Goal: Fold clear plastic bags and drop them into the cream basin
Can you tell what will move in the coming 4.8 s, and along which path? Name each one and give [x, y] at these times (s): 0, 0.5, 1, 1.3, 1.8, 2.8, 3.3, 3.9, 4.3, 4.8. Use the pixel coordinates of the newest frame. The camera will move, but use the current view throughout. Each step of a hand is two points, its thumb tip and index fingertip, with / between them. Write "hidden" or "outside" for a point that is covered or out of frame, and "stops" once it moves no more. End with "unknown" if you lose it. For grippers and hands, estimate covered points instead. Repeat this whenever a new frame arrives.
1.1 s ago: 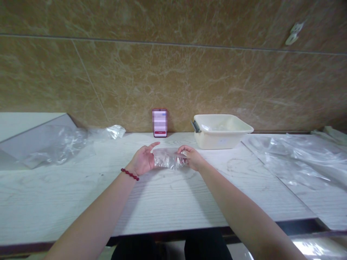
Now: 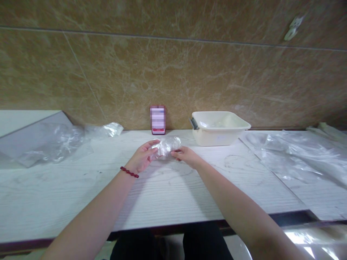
clear plastic bag: [166, 148] [165, 148] [167, 149] [167, 150] [166, 151] [169, 157] [169, 158] [168, 155] [168, 154] [170, 156]
left hand: [158, 149]/[159, 142] [159, 150]/[158, 142] [161, 152]/[160, 143] [162, 153]/[162, 144] [162, 154]/[163, 145] [162, 160]/[163, 151] [161, 161]/[161, 151] [163, 158]/[166, 146] [163, 157]/[166, 146] [162, 163]/[163, 152]
right hand: [171, 153]/[171, 154] [173, 151]/[174, 152] [174, 151]/[176, 148] [174, 151]/[178, 144] [173, 155]/[174, 154] [178, 155]/[176, 149] [178, 153]/[179, 155] [173, 163]/[174, 159] [175, 157]/[174, 156] [184, 152]/[180, 145]

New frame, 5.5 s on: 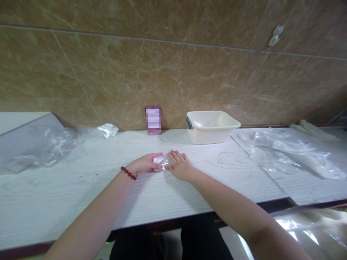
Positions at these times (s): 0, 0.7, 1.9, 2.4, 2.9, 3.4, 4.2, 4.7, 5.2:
clear plastic bag: [164, 160] [174, 160] [204, 124] [202, 124] hidden hidden hidden hidden hidden
clear plastic bag: [28, 155] [28, 155] [28, 155] [28, 155] [28, 155] [35, 150] [135, 146] [145, 157] [168, 173]
left hand: [163, 167]/[164, 154] [159, 161]/[163, 146] [156, 149]/[156, 147] [154, 148]/[155, 147] [98, 145]/[98, 141] [21, 158]/[26, 154] [118, 135]/[118, 145] [128, 154]/[144, 148] [165, 158]/[164, 139]
right hand: [167, 166]/[169, 154] [176, 161]/[176, 159] [209, 128]/[205, 122] [205, 122]/[202, 119] [183, 145]/[181, 145] [185, 153]/[183, 152] [160, 144]/[160, 136] [169, 164]/[167, 156] [174, 146]/[172, 145]

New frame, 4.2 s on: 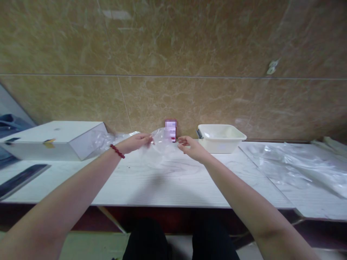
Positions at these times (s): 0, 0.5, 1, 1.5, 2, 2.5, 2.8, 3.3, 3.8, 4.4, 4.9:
clear plastic bag: [162, 147] [169, 153] [183, 165] [181, 159] [179, 138] [173, 153] [174, 161] stops
left hand: [153, 138]/[151, 145] [161, 149]/[168, 148] [182, 154]/[181, 143] [173, 149]/[173, 146] [170, 129]/[170, 131] [165, 157]/[165, 156] [163, 169]/[167, 168] [169, 170]/[173, 165] [178, 180]/[175, 165] [185, 174]/[180, 163] [190, 181]/[181, 163]
right hand: [179, 146]/[178, 141] [185, 157]/[183, 153] [188, 147]/[186, 147] [193, 141]/[193, 141] [194, 123]/[192, 123] [183, 165]/[181, 164] [183, 177]/[181, 177] [178, 166]/[173, 164] [178, 162]/[177, 153] [183, 161]/[181, 155] [179, 154]/[177, 149]

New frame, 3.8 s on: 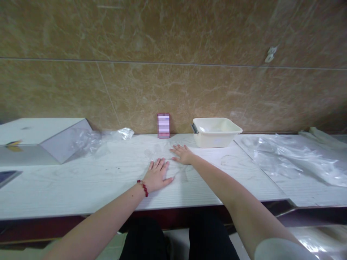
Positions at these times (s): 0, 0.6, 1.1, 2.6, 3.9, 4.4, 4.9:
clear plastic bag: [169, 160] [169, 159] [168, 158] [161, 156] [172, 155] stops
left hand: [172, 179]/[169, 162] [181, 172]/[175, 160] [186, 180]/[176, 160] [171, 170]/[169, 159] [180, 160]/[182, 158] [178, 158]/[177, 159] [172, 161]/[172, 156]
right hand: [173, 159]/[171, 149] [178, 158]/[175, 151] [173, 151]/[171, 146] [162, 144]/[160, 141] [188, 159]/[187, 150] [182, 160]/[180, 154] [183, 166]/[181, 161]

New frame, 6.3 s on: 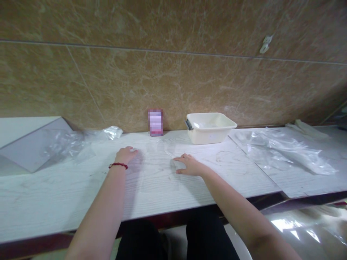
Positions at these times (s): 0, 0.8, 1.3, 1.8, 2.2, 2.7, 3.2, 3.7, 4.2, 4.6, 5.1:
clear plastic bag: [157, 157] [153, 156] [152, 155] [152, 156] [151, 156] [152, 157] [152, 157] [153, 158] [152, 159] [154, 161] [156, 174]
left hand: [138, 151]/[133, 149] [140, 149]/[140, 150] [144, 159]/[144, 148] [146, 159]/[147, 152] [144, 158]/[143, 156] [142, 161]/[145, 158] [145, 157]/[147, 155] [145, 161]/[146, 156] [143, 157]/[144, 156] [143, 153]/[145, 151] [141, 197]/[155, 167]
right hand: [177, 172]/[174, 159] [156, 164]/[146, 161] [155, 159]/[149, 155] [154, 154]/[151, 154] [158, 157]/[154, 158] [157, 156]/[153, 157] [158, 156]/[154, 158] [160, 155]/[156, 156] [163, 155]/[160, 153] [169, 190]/[169, 191] [174, 190]/[170, 190]

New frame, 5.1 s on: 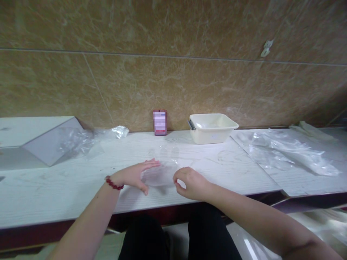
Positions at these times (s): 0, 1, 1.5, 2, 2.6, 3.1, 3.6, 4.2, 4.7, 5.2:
clear plastic bag: [161, 169] [165, 166] [163, 164] [163, 161] [163, 163] [163, 163] [162, 163] [162, 161] [160, 163] [155, 161]
left hand: [148, 189]/[160, 163] [156, 164]/[157, 164] [152, 158]/[152, 161] [152, 156]/[151, 158] [151, 159]/[148, 156] [147, 164]/[143, 162] [147, 167]/[145, 163] [150, 164]/[149, 160] [148, 168]/[151, 163] [138, 170]/[141, 164]
right hand: [178, 184]/[174, 184] [178, 164]/[177, 166] [177, 154]/[179, 157] [176, 159]/[177, 153] [177, 158]/[177, 151] [176, 159]/[175, 153] [175, 158]/[174, 152] [173, 158]/[173, 151] [163, 156]/[163, 152] [151, 168]/[155, 156]

